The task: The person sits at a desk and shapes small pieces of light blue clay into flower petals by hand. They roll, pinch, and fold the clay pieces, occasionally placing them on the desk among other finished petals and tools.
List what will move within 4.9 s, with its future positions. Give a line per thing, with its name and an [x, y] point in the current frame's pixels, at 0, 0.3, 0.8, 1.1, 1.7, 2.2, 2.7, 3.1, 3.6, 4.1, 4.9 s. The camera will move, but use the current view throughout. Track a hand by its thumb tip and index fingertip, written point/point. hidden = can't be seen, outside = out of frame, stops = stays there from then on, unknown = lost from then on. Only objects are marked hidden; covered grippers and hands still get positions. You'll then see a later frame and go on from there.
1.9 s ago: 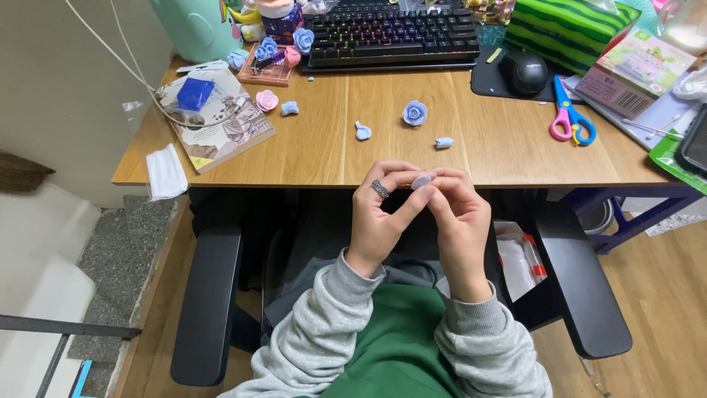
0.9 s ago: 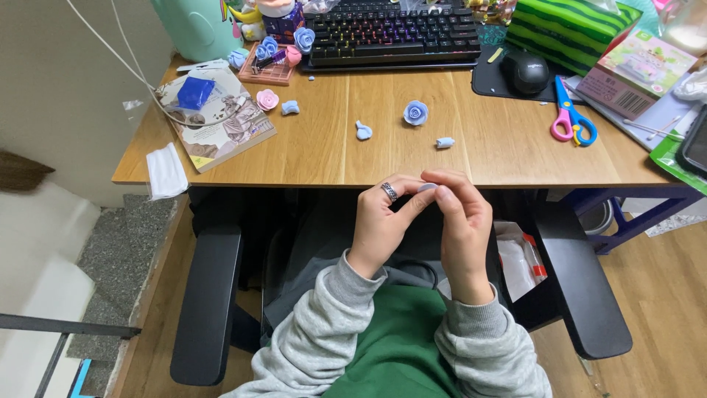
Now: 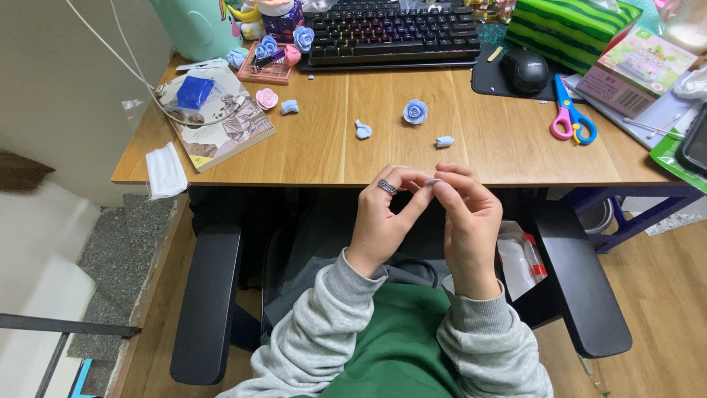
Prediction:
left hand: [434, 187]/[433, 179] [428, 183]/[428, 179] [423, 184]/[423, 182] [420, 183]/[420, 183] [418, 182]/[418, 180] [424, 184]/[422, 181] [420, 179]/[418, 178] [427, 185]/[424, 183] [421, 182]/[419, 181] [433, 174]/[436, 168] [434, 179]/[433, 175]
right hand: [436, 184]/[438, 173] [436, 182]/[437, 172] [434, 184]/[434, 182] [427, 187]/[428, 184] [421, 189]/[422, 183] [432, 184]/[431, 182] [422, 186]/[423, 183] [435, 182]/[435, 180] [427, 184]/[428, 182] [435, 178]/[433, 179] [447, 175]/[443, 171]

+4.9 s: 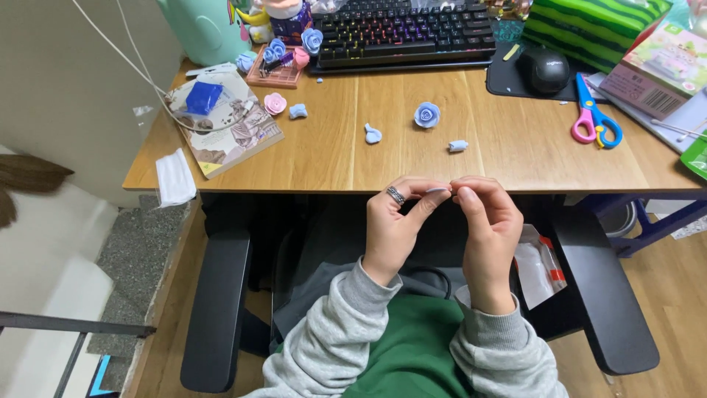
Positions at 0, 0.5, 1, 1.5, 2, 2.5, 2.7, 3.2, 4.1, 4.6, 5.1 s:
flat light blue clay petal: [437, 190] [447, 194] [448, 192] [445, 197] [453, 191] [453, 194] [457, 196] [464, 191] [457, 194] [486, 183] [542, 176]
left hand: [447, 192]/[446, 187] [449, 197]/[452, 190] [456, 203]/[457, 184] [445, 202]/[450, 198] [445, 200]/[452, 202] [449, 201]/[457, 200] [447, 203]/[453, 205] [449, 210]/[458, 203] [451, 204]/[455, 201] [444, 199]/[451, 190] [437, 164]/[439, 157]
right hand: [462, 188]/[456, 183] [442, 194]/[453, 180] [453, 192]/[457, 183] [450, 196]/[452, 189] [447, 195]/[452, 181] [455, 196]/[455, 188] [448, 198]/[450, 185] [457, 191]/[460, 179] [454, 195]/[452, 188] [486, 183]/[486, 181] [533, 175]/[546, 167]

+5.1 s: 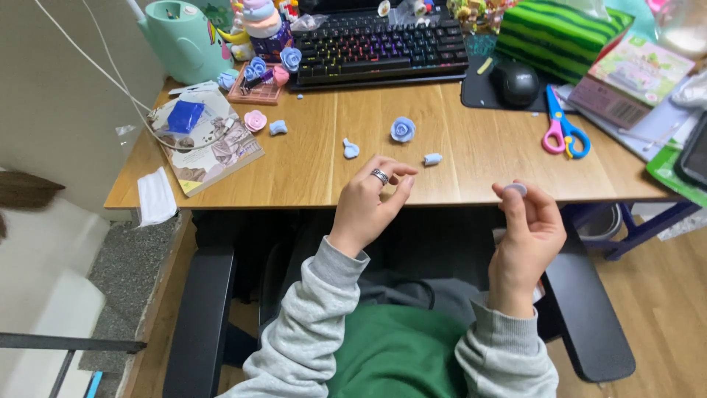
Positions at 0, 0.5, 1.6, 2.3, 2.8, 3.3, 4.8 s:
flat light blue clay petal: [515, 189] [485, 149] [465, 88] hidden hidden hidden [415, 14]
small light blue clay rosebud: [432, 159] [432, 159] hidden [436, 156] [439, 158] [427, 146] [386, 56]
left hand: [412, 179]/[415, 173] [432, 151]/[433, 137] [424, 144]/[441, 128] [426, 141]/[438, 125] [429, 144]/[440, 129] [419, 131]/[428, 115] [381, 50]/[385, 5]
right hand: [506, 188]/[518, 180] [481, 148]/[480, 151] [457, 90]/[462, 85] unknown

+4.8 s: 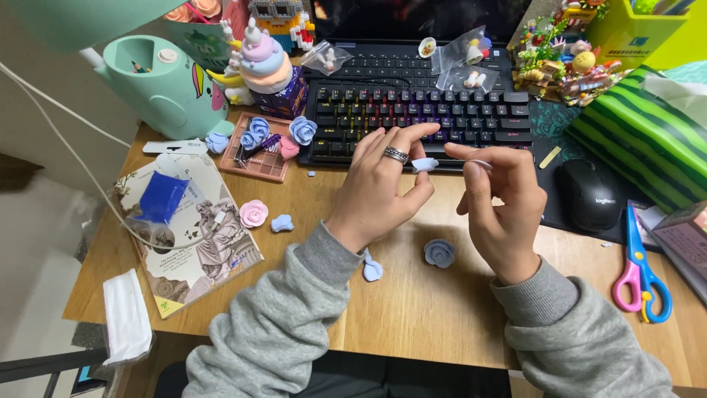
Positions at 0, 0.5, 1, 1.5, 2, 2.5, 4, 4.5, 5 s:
flat light blue clay petal: [479, 164] [463, 172] [458, 174] [452, 178] [447, 181] [446, 182] [458, 176] [460, 179] [452, 183]
small light blue clay rosebud: [424, 165] [420, 164] [418, 167] [418, 168] [416, 169] [415, 166] [422, 153] [429, 150] [422, 148]
left hand: [421, 177]/[436, 128] [416, 178]/[426, 122] [413, 179]/[422, 122] [413, 181]/[422, 124] [414, 181]/[422, 125] [414, 177]/[420, 122] [423, 162]/[414, 115] [426, 163]/[419, 117] [421, 159]/[412, 116]
right hand: [474, 164]/[473, 160] [458, 174]/[458, 170] [454, 175]/[452, 172] [449, 180]/[448, 175] [442, 182]/[441, 178] [442, 182]/[439, 178] [455, 178]/[452, 173] [457, 179]/[454, 175] [449, 185]/[446, 180]

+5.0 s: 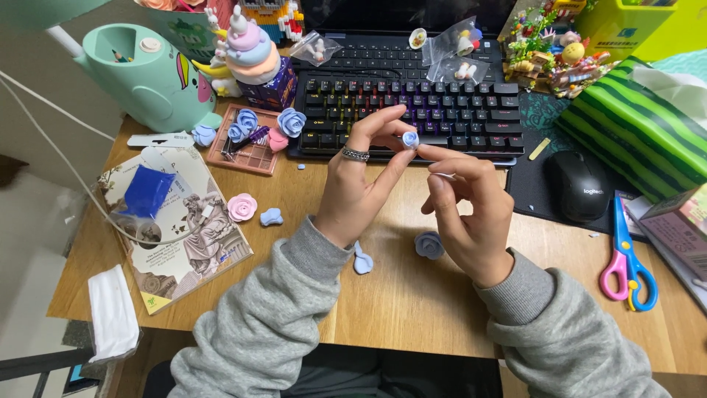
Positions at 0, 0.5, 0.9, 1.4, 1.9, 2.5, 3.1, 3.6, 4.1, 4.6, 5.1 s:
flat light blue clay petal: [441, 175] [448, 166] [446, 163] [448, 157] [438, 161] [429, 158] [429, 156] [430, 155] [431, 155] [431, 159] hidden
small light blue clay rosebud: [410, 139] [412, 139] [412, 138] [414, 140] [413, 135] [421, 140] [428, 145] [430, 147] [432, 149] [431, 151] [427, 154]
left hand: [410, 150]/[400, 106] [410, 148]/[395, 102] [410, 149]/[394, 102] [412, 151]/[393, 104] [407, 145]/[390, 104] [411, 148]/[400, 113] [416, 151]/[410, 120] [418, 151]/[414, 122] stops
right hand: [438, 176]/[434, 171] [446, 168]/[443, 163] [441, 163]/[437, 159] [445, 159]/[437, 153] [429, 166]/[439, 157] [431, 165]/[443, 143] [432, 163]/[454, 152] [435, 162]/[456, 155] [435, 160]/[455, 154] [427, 165]/[449, 158] [423, 165]/[433, 144]

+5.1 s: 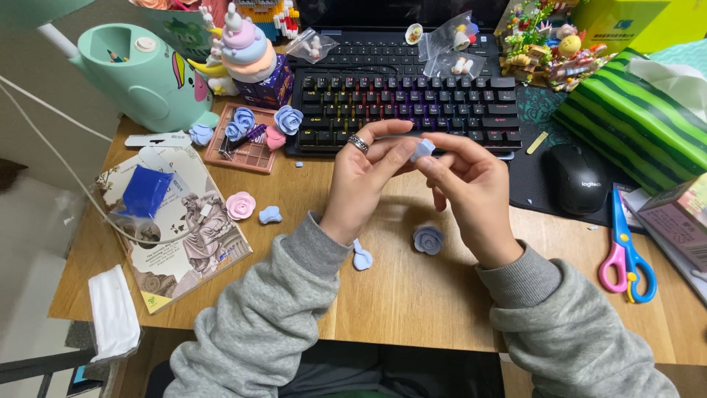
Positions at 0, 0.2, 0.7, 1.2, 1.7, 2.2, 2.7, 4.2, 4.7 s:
small light blue clay rosebud: [423, 149] [420, 150] [423, 158] [426, 165] [429, 156] [427, 152] [428, 158] [409, 190] [400, 194]
teardrop-shaped light blue clay lump: [361, 258] [361, 258] [361, 258] [361, 258] [361, 258] [361, 258] [361, 258] [367, 255] [408, 170]
left hand: [412, 144]/[410, 123] [410, 144]/[412, 122] [412, 146]/[430, 136] [414, 147]/[448, 148] [420, 148]/[450, 151] [416, 155]/[441, 159] [418, 147]/[445, 156] [361, 264]/[365, 249] [405, 175]/[401, 173]
right hand: [419, 161]/[428, 139] [415, 166]/[430, 132] [411, 170]/[424, 144] [408, 177]/[426, 153] [422, 163]/[424, 146] [434, 160]/[414, 135] [434, 164]/[407, 146] [407, 200]/[405, 173] [421, 167]/[404, 159]

